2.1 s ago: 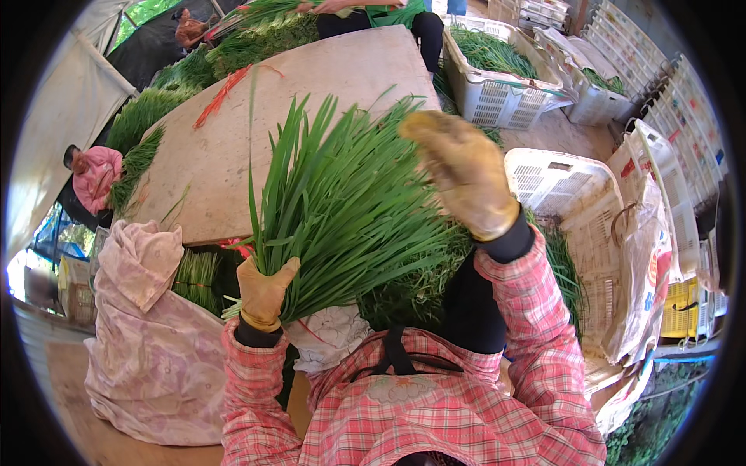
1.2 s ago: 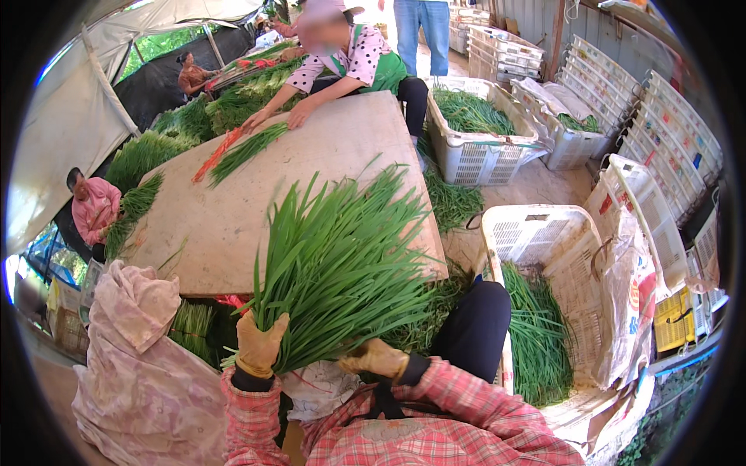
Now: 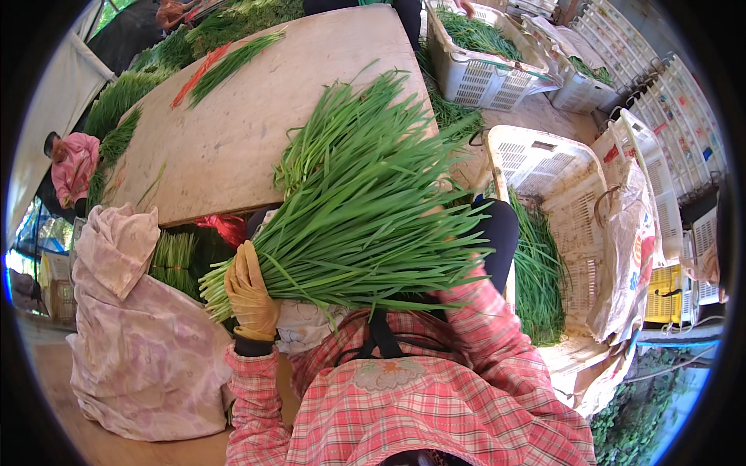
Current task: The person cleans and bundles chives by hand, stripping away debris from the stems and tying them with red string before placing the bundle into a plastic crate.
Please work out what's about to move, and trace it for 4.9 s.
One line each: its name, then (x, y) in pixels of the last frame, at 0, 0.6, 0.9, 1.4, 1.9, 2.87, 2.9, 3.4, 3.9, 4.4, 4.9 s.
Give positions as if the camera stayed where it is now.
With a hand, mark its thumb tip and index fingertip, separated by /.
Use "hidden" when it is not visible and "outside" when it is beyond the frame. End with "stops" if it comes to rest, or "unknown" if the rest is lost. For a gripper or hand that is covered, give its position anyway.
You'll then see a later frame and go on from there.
large tied chive bundle: (350, 239) (304, 258) (304, 259) (303, 258) (312, 258) (321, 281) (321, 276) (317, 272) (314, 273) (321, 267) (319, 267)
left hand: (282, 282)/(246, 245) (247, 298)/(242, 273) (245, 300)/(252, 272) (247, 304)/(245, 290) (251, 304)/(251, 278) (264, 310)/(246, 277) (264, 309)/(247, 275) (272, 306)/(245, 277) (269, 303)/(247, 272) (271, 306)/(243, 276) (271, 305)/(242, 275)
right hand: (414, 189)/(401, 185) (374, 242)/(371, 219) (376, 216)/(369, 203) (356, 276)/(353, 266) (359, 242)/(342, 228) (368, 217)/(362, 210) (367, 215)/(361, 208) (450, 194)/(449, 181) (401, 206)/(405, 202) (444, 203)/(443, 202) (456, 176)/(448, 185)

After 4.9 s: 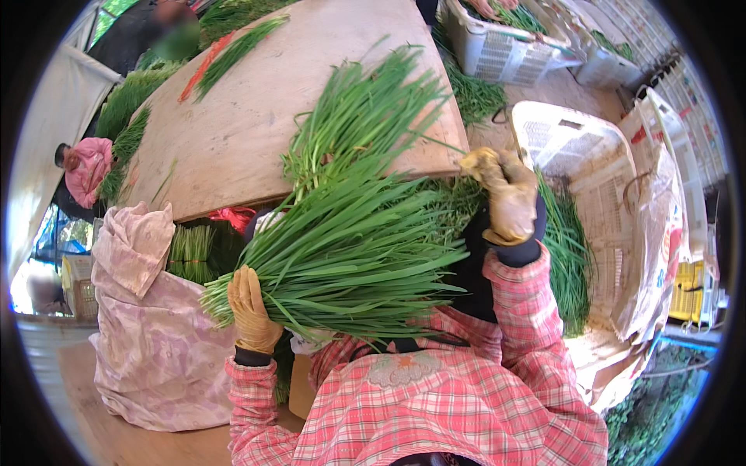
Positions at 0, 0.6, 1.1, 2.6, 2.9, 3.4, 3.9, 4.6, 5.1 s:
large tied chive bundle: (332, 259) (324, 259) (278, 214) (328, 274) (340, 272) (282, 246) (119, 329) (276, 335) (293, 335)
left hand: (284, 299)/(252, 271) (278, 293)/(270, 259) (255, 336)/(258, 288) (307, 265)/(283, 230) (321, 275)/(322, 252) (231, 278)/(239, 253) (104, 359)/(91, 321) (247, 336)/(243, 322) (271, 318)/(281, 307)
right hand: (474, 160)/(467, 170) (482, 151)/(478, 146) (371, 305)/(362, 270) (320, 250)/(314, 241) (365, 211)/(359, 205) (354, 332)/(335, 290) (126, 315)/(100, 294) (276, 367)/(265, 368) (276, 341)/(270, 339)

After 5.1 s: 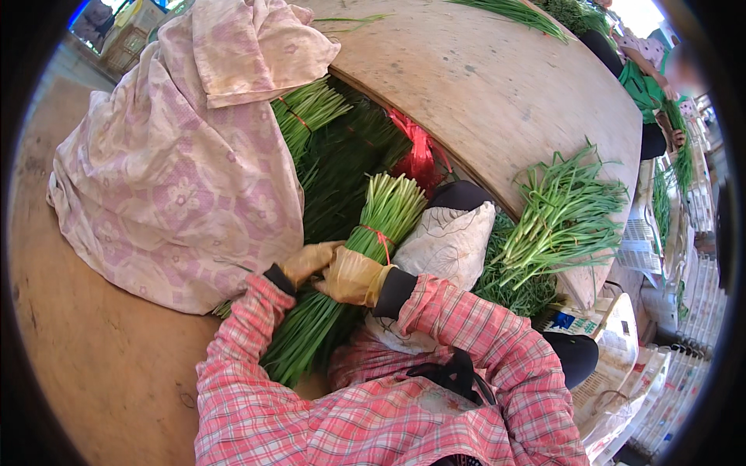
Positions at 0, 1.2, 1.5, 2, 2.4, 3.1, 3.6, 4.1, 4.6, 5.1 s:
large tied chive bundle: (338, 285) (336, 187) (315, 178) stops
bunch of red strings: (417, 154) (417, 154) (417, 154) (417, 154) (426, 141) (428, 159) (412, 145) (413, 154) (408, 151) (415, 152)
left hand: (335, 254)/(345, 246) (316, 172)/(304, 151) (352, 177)/(363, 149) (351, 170)/(355, 135) (416, 143)/(414, 136) (438, 175)/(451, 172) (436, 165)/(444, 169) (412, 158)/(425, 156) (410, 153)/(405, 153) (422, 144)/(411, 137)
right hand: (329, 287)/(323, 278) (384, 213)/(387, 208) (394, 164)/(395, 147) (395, 158)/(398, 154) (407, 163)/(404, 154) (439, 151)/(436, 141) (508, 231)/(511, 214) (587, 296)/(581, 303) (583, 298)/(582, 300) (603, 294)/(598, 300)

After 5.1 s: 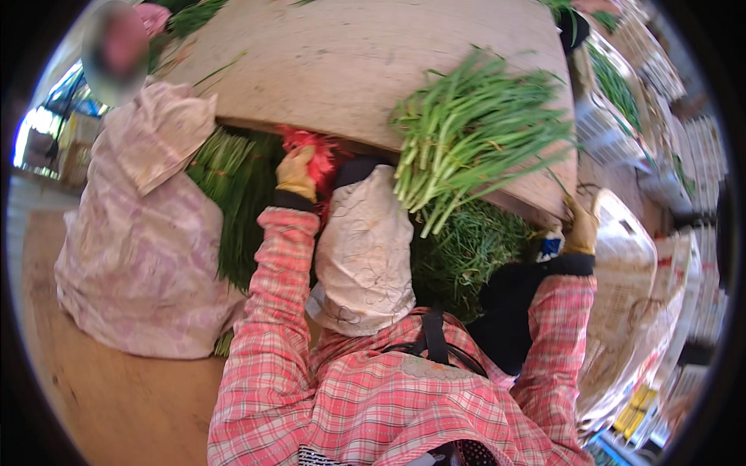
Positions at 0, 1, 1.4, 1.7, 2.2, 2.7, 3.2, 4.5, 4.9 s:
bunch of red strings: (311, 154) (340, 152) (334, 170) (342, 162) (326, 163) stops
single red string: hidden hidden hidden hidden hidden (319, 197) (307, 181) (301, 144) (333, 90)
left hand: (309, 144)/(305, 142) (334, 136)/(329, 134) (290, 192)/(285, 176) (360, 201)/(355, 176) (305, 207)/(306, 197) (305, 175)/(308, 181) (296, 189)/(311, 192) (265, 149)/(268, 145) (290, 93)/(291, 86)
right hand: (570, 195)/(568, 204) (559, 198)/(563, 209) (569, 205)/(569, 204) (571, 203)/(572, 200) (563, 222)/(563, 218) (509, 256)/(509, 248) (502, 260)/(498, 254) (413, 160)/(411, 151) (463, 131)/(465, 117)

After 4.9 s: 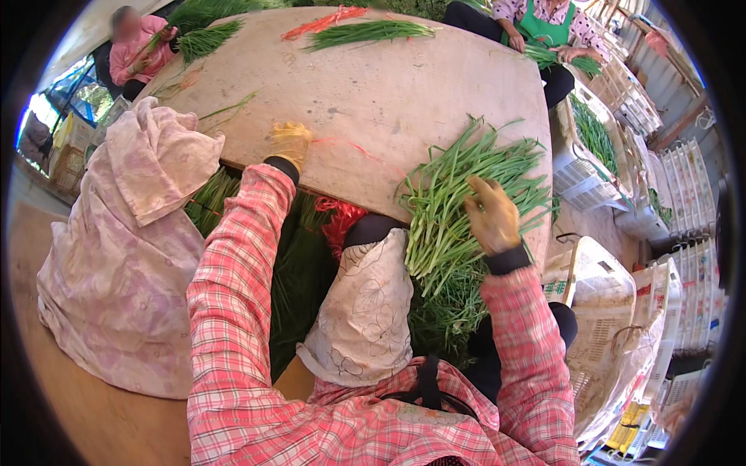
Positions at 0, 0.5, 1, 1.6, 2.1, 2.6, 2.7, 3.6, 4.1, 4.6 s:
small loose chive bunch: (464, 204) (469, 201) (490, 244) (490, 269) (489, 290) (598, 178) (574, 173) (423, 257) (369, 275) (370, 278)
left hand: (301, 141)/(303, 134) (429, 233)/(407, 200) (447, 291)/(441, 275) (456, 305)/(461, 273) (507, 294)/(509, 280) (624, 235)/(638, 194) (598, 228)/(604, 183) (363, 174)/(376, 189) (302, 246)/(307, 242) (307, 252)/(314, 248)
right hand: (469, 199)/(471, 185) (477, 280)/(463, 279) (500, 298)/(489, 296) (468, 294)/(475, 274) (486, 309)/(481, 300) (603, 223)/(601, 190) (577, 204)/(574, 171) (499, 294)/(496, 267) (501, 308)/(514, 291) (472, 279)/(466, 273)

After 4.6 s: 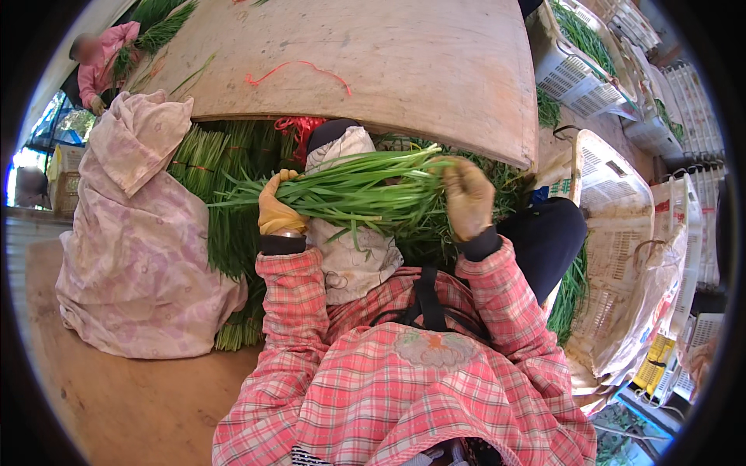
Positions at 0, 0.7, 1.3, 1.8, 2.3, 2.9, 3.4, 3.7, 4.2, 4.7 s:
small loose chive bunch: (344, 190) (338, 186) (339, 198) (339, 200) (341, 196) (339, 194) (328, 195) (329, 195) (330, 198) (325, 215)
left hand: (278, 178)/(284, 172) (275, 181)/(281, 177) (258, 177)/(261, 176) (261, 194)/(264, 189) (272, 194)/(273, 189) (260, 200)/(267, 194) (272, 204)/(279, 199) (266, 207)/(272, 202) (264, 209)/(273, 204) (248, 196)/(254, 200)
right hand: (446, 169)/(438, 163) (372, 220)/(372, 202) (396, 253)/(388, 243) (489, 222)/(498, 194) (468, 159)/(452, 159) (376, 221)/(407, 183) (534, 182)/(532, 179) (426, 211)/(446, 177) (496, 204)/(512, 184) (397, 242)/(397, 234)

